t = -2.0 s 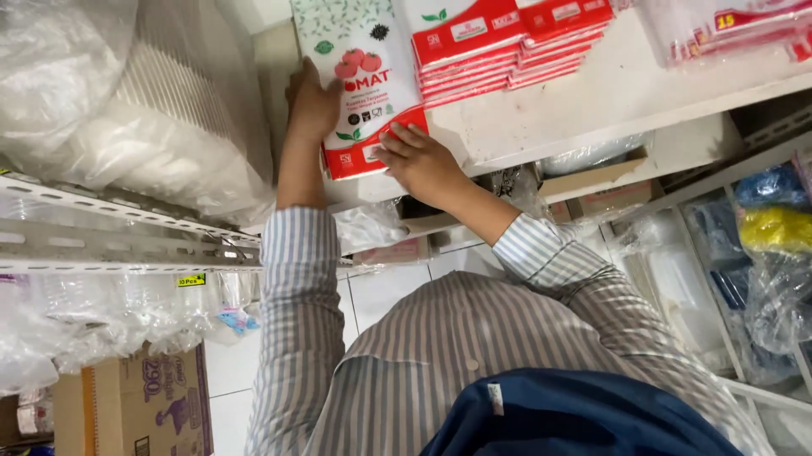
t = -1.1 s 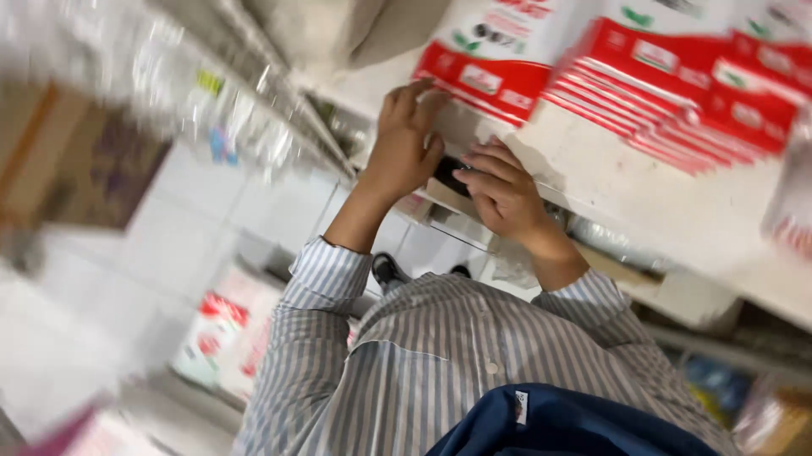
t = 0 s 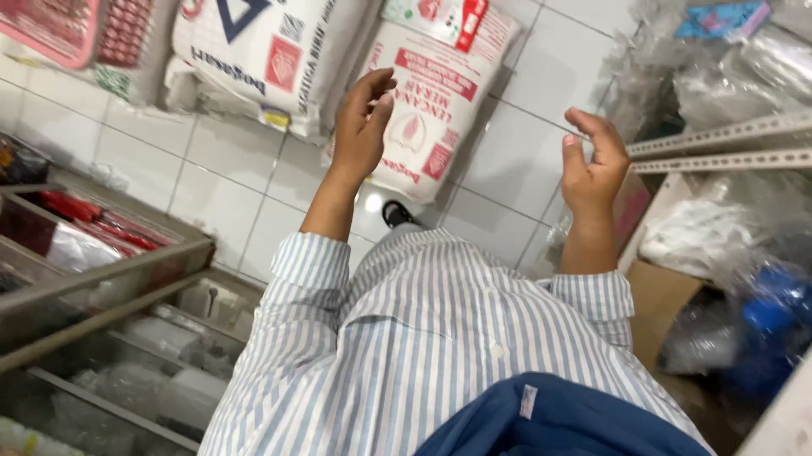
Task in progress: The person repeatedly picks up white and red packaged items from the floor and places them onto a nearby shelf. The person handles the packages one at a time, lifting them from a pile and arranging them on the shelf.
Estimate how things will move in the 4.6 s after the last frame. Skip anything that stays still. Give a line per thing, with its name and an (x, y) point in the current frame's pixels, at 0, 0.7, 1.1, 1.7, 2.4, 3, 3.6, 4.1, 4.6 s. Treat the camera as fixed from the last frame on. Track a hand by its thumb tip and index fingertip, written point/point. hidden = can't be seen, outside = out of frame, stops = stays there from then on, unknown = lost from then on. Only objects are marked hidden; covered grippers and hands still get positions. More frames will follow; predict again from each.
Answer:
white and red TOMAT plastic bag pack: (438, 13) (438, 13) (438, 13) (434, 12) (449, 0) outside (555, 93) (656, 222) (715, 275)
left hand: (389, 97)/(390, 72) (376, 33)/(366, 20) (415, 37)/(403, 30) (418, 67)/(411, 66) (391, 54)/(390, 53) outside (559, 67)/(611, 98) (740, 242)/(774, 235) (805, 321)/outside
right hand: (570, 138)/(572, 115) (495, 28)/(495, 14) (475, 23)/(480, 11) (467, 25)/(472, 15) (464, 23)/(458, 25) (417, 103)/(413, 87) (485, 77)/outside (531, 278)/(583, 233) (597, 317)/(676, 298)

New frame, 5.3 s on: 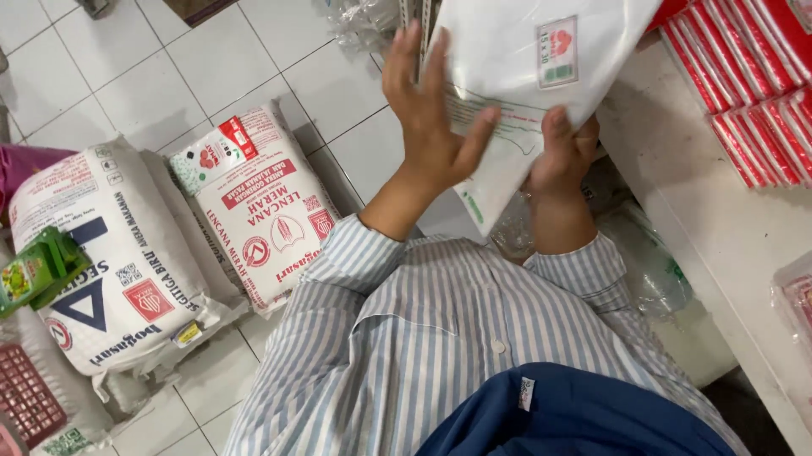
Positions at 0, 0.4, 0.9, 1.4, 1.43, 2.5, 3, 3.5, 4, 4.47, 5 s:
white and red TOMAT plastic bag pack: (533, 76) (571, 37) outside outside outside outside outside outside outside hidden hidden
left hand: (493, 104)/(437, 39) (481, 26)/outside (495, 38)/outside outside outside outside outside outside (230, 162)/(260, 181) (116, 224)/(139, 225) (124, 244)/(120, 241)
right hand: (560, 111)/(554, 70) (569, 93)/(579, 55) (598, 3)/outside (505, 20)/outside (521, 23)/outside outside outside (496, 90)/(491, 77) (357, 156)/(339, 145) (273, 184)/(254, 174) (211, 142)/(199, 139)

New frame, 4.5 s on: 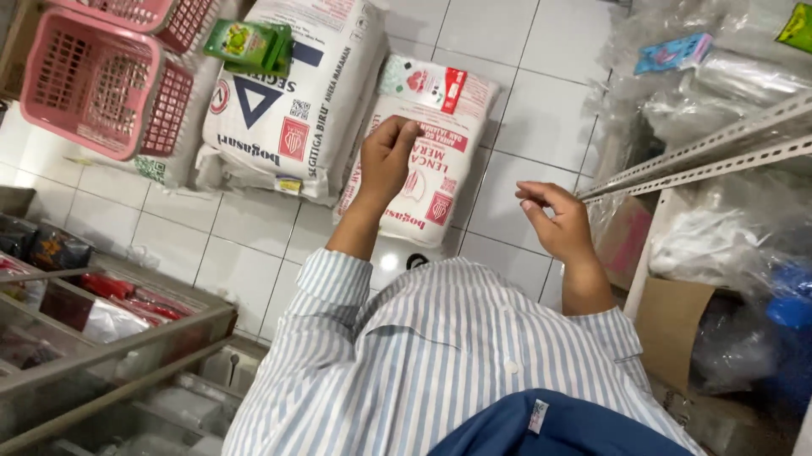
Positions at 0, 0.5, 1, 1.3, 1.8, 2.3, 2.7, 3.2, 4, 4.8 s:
white and red TOMAT plastic bag pack: (421, 84) (421, 84) (421, 84) (422, 82) (418, 84) (424, 68) (329, 79) (269, 102) (268, 123) (270, 70)
left hand: (414, 124)/(419, 135) (371, 119)/(372, 115) (414, 59)/(412, 52) (411, 99)/(407, 95) (414, 99)/(409, 96) (389, 120)/(395, 121) (297, 63)/(330, 43) (227, 99)/(252, 63) (245, 112)/(264, 83) (316, 150)/(281, 72)
right hand: (524, 199)/(521, 179) (487, 105)/(480, 94) (466, 94)/(467, 93) (454, 86)/(460, 71) (450, 88)/(450, 82) (457, 70)/(451, 68) (400, 93)/(391, 76) (304, 209)/(264, 172) (234, 150)/(207, 98) (310, 107)/(286, 61)

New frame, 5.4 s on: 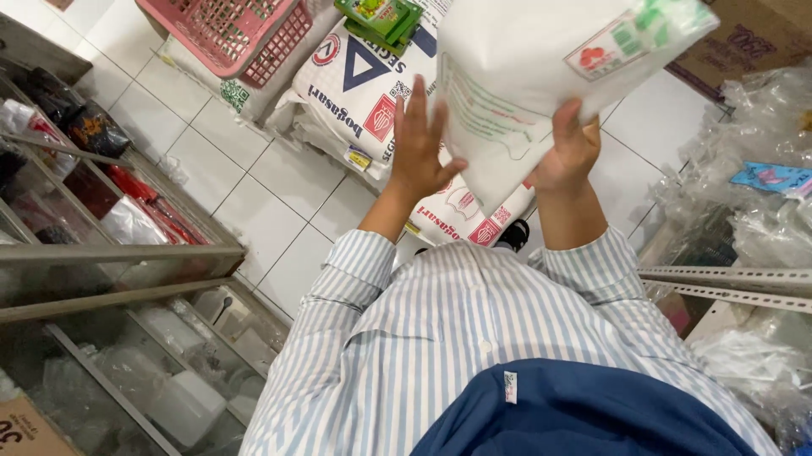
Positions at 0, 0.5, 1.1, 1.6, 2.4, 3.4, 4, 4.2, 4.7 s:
white and red TOMAT plastic bag pack: (539, 76) (551, 141) (710, 318) outside outside outside outside outside outside
left hand: (469, 161)/(443, 97) (517, 166)/(500, 84) (663, 236)/(645, 253) outside outside outside outside outside outside
right hand: (577, 106)/(550, 61) (557, 177)/(535, 148) (728, 335)/(736, 315) outside outside outside outside outside outside

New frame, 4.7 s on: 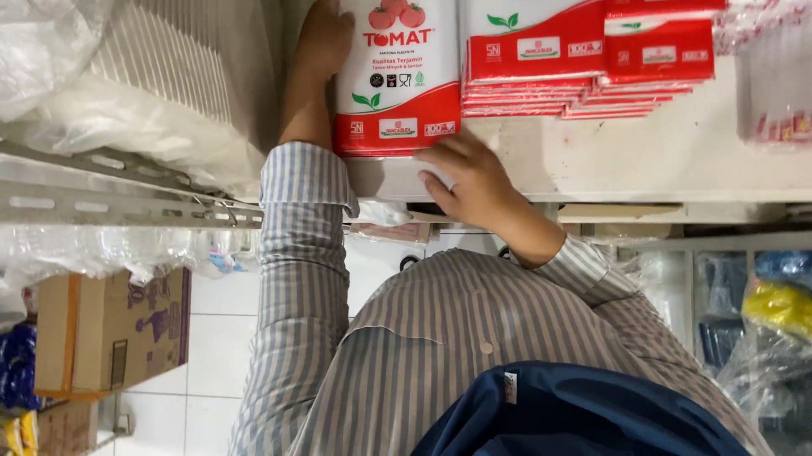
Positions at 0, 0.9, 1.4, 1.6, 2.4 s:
white and red TOMAT plastic bag pack: (397, 30) (395, 91) (446, 158) hidden hidden
left hand: (351, 14)/outside (356, 122)/(336, 81) (380, 251)/(370, 234) (391, 349)/(390, 346) outside
right hand: (424, 177)/(419, 155) (433, 197)/(425, 140) (497, 232)/(478, 198) (493, 256)/(474, 237) outside

